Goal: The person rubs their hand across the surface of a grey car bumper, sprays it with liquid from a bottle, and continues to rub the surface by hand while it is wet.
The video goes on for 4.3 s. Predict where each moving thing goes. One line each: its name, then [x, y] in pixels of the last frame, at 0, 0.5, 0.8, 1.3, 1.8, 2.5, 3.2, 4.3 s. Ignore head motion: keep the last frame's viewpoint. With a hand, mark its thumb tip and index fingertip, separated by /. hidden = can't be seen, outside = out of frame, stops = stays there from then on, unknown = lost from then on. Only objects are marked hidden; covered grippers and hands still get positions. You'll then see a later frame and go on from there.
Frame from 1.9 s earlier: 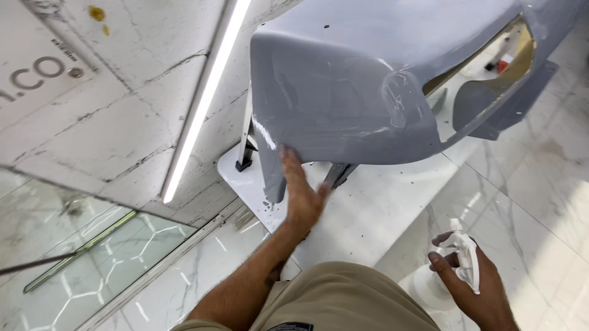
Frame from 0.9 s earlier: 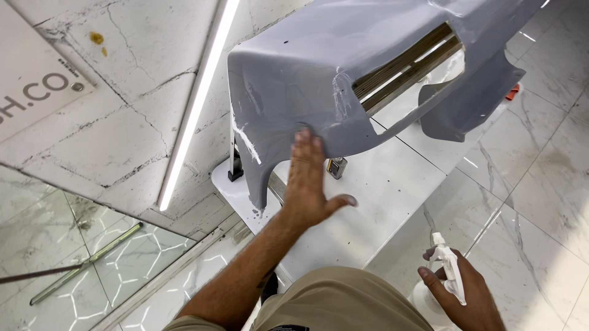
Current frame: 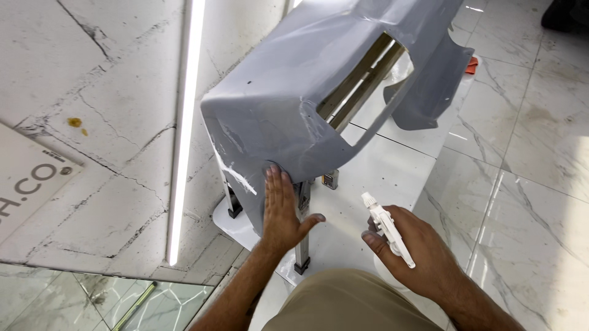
white spray bottle: [390, 243] [408, 248] [415, 254] [426, 253] [421, 254] [432, 258] [395, 256] [391, 253]
round grey sanding pad: [275, 175] [290, 127] [330, 145] [288, 113] [314, 133] [316, 127] [294, 153] [266, 140]
left hand: [323, 219]/[283, 175] [348, 191]/[312, 134] [371, 213]/[347, 149] [349, 188]/[318, 125] [362, 208]/[336, 138] [356, 199]/[337, 135] [328, 211]/[308, 150] [308, 190]/[273, 131]
right hand: [369, 235]/[370, 231] [391, 239]/[387, 221] [398, 244]/[393, 227] [407, 245]/[400, 230] [403, 243]/[397, 227] [413, 248]/[406, 236] [377, 249]/[376, 235] [371, 246]/[375, 233]

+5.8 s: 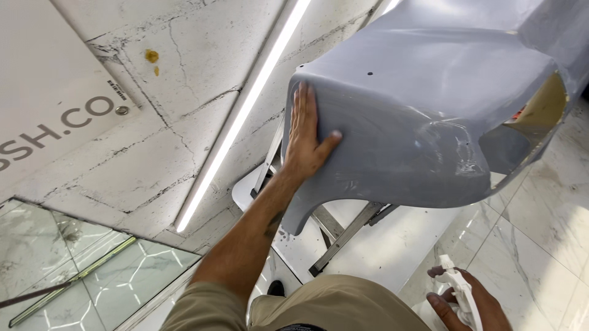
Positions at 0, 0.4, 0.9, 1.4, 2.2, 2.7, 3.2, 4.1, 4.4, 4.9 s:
white spray bottle: [450, 302] [446, 302] [450, 303] [447, 303] [451, 302] [458, 313] [451, 318] [450, 318] [443, 312] [438, 309]
round grey sanding pad: [303, 94] [321, 118] [303, 147] [307, 146] [286, 184] [302, 172] [383, 158] [297, 139] [303, 148] [285, 144]
left hand: [347, 140]/[314, 91] [361, 179]/[335, 122] [341, 189]/[313, 146] [343, 193]/[320, 144] [316, 197]/[289, 172] [351, 209]/[316, 166] [410, 231]/[400, 163] [340, 169]/[303, 130] [336, 178]/[299, 140] [315, 166]/[284, 138]
right hand: [429, 294]/[431, 276] [425, 294]/[425, 275] [428, 297]/[428, 277] [427, 298]/[427, 277] [432, 300]/[430, 278] [438, 307]/[432, 285] [428, 314]/[425, 290] [428, 322]/[424, 294] [424, 312]/[422, 288] [419, 309]/[418, 278]

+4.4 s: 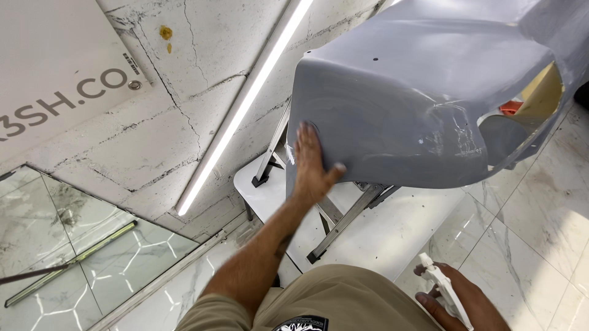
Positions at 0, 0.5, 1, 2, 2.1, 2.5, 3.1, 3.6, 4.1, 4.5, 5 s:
white spray bottle: [438, 295] [433, 293] [431, 286] [428, 286] [425, 283] [428, 286] [431, 292] [432, 293] [428, 292] [433, 297] [437, 302]
round grey sanding pad: [308, 134] [291, 131] [298, 141] [300, 123] [296, 111] [297, 107] [344, 130] [342, 110] [353, 94] [409, 137] [399, 140]
left hand: [340, 164]/[305, 128] [320, 152]/[290, 125] [328, 162]/[293, 132] [330, 159]/[300, 120] [327, 146]/[295, 109] [331, 154]/[302, 105] [360, 193]/[343, 125] [355, 177]/[343, 104] [362, 168]/[357, 98] [408, 219]/[410, 135] [409, 219]/[398, 135]
right hand: [419, 295]/[418, 274] [415, 292]/[415, 264] [412, 283]/[411, 258] [414, 281]/[413, 260] [408, 279]/[406, 256] [410, 280]/[409, 257] [413, 287]/[414, 263] [413, 289]/[413, 265] [410, 288]/[411, 266] [414, 292]/[415, 269] [420, 296]/[418, 277]

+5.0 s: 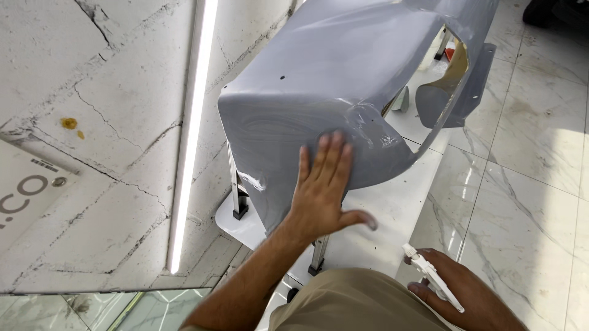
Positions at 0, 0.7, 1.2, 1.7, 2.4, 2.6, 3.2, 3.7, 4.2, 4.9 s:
white spray bottle: [430, 284] [436, 282] [424, 272] [414, 276] [414, 279] [421, 269] [431, 259] [435, 259] [403, 247] [323, 223]
round grey sanding pad: [334, 144] [258, 145] [254, 149] [262, 145] [230, 112] [236, 137] [250, 186] [241, 165] [242, 159] [276, 191]
left hand: [369, 218]/[332, 139] [310, 174]/[261, 136] [296, 175]/[258, 143] [299, 182]/[262, 136] [270, 140]/[233, 110] [273, 159]/[238, 129] [269, 184]/[243, 171] [260, 162]/[236, 153] [273, 173]/[245, 152] [315, 226]/[280, 188]
right hand: [412, 285]/[407, 263] [419, 284]/[412, 259] [408, 277]/[402, 250] [395, 280]/[391, 258] [396, 283]/[395, 260] [404, 275]/[399, 249] [416, 265]/[405, 235] [421, 267]/[410, 244] [385, 251]/[377, 229] [305, 225]/[322, 218]

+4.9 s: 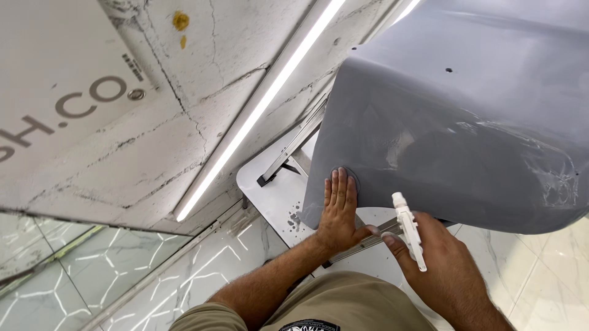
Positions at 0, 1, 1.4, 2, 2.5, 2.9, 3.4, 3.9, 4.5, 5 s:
white spray bottle: [407, 241] [443, 278] [446, 283] [486, 294] [492, 294] [481, 295] [469, 298] [470, 304] [476, 305] [480, 312]
round grey sanding pad: [343, 181] [321, 161] [330, 118] [449, 184] [440, 160] [401, 161] [425, 148] [427, 145] [519, 152] [489, 178]
left hand: [376, 233]/[350, 180] [366, 203]/[333, 152] [376, 181]/[343, 120] [466, 266]/[459, 181] [461, 228]/[435, 150] [429, 224]/[400, 151] [437, 227]/[421, 140] [441, 237]/[434, 146] [514, 256]/[515, 148] [486, 272]/[497, 175]
right hand: [389, 237]/[399, 232] [429, 260]/[435, 245] [430, 270]/[436, 251] [469, 283]/[470, 260] [476, 285]/[474, 266] [467, 287]/[465, 267] [453, 290]/[453, 270] [456, 296]/[456, 277] [460, 296]/[459, 277] [464, 305]/[461, 276]

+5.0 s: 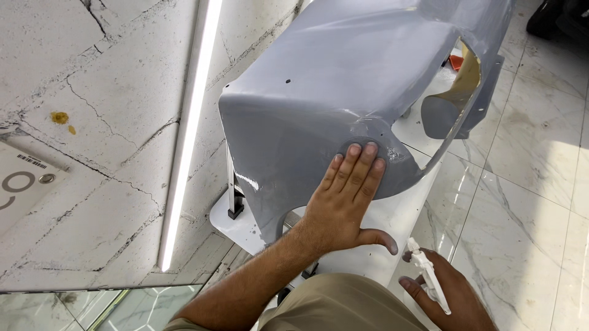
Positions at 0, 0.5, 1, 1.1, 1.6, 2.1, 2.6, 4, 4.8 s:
white spray bottle: [423, 283] [424, 283] [418, 282] [418, 282] [415, 278] [412, 284] [417, 284] [453, 250] [434, 249]
round grey sanding pad: [364, 157] [342, 176] [319, 153] [283, 120] [241, 100] [223, 104] [274, 179] [258, 205] [271, 209]
left hand: [393, 243]/[367, 152] [379, 256]/[349, 175] [367, 231]/[328, 153] [339, 189]/[291, 124] [296, 143]/[252, 95] [260, 125]/[223, 98] [322, 208]/[277, 178] [280, 210]/[257, 192] [294, 216]/[269, 199]
right hand: [404, 280]/[404, 253] [406, 282]/[405, 258] [401, 282]/[397, 256] [399, 281]/[395, 257] [395, 277]/[396, 258] [392, 283]/[394, 265] [397, 284]/[398, 265] [439, 267]/[426, 244] [422, 267]/[407, 244]

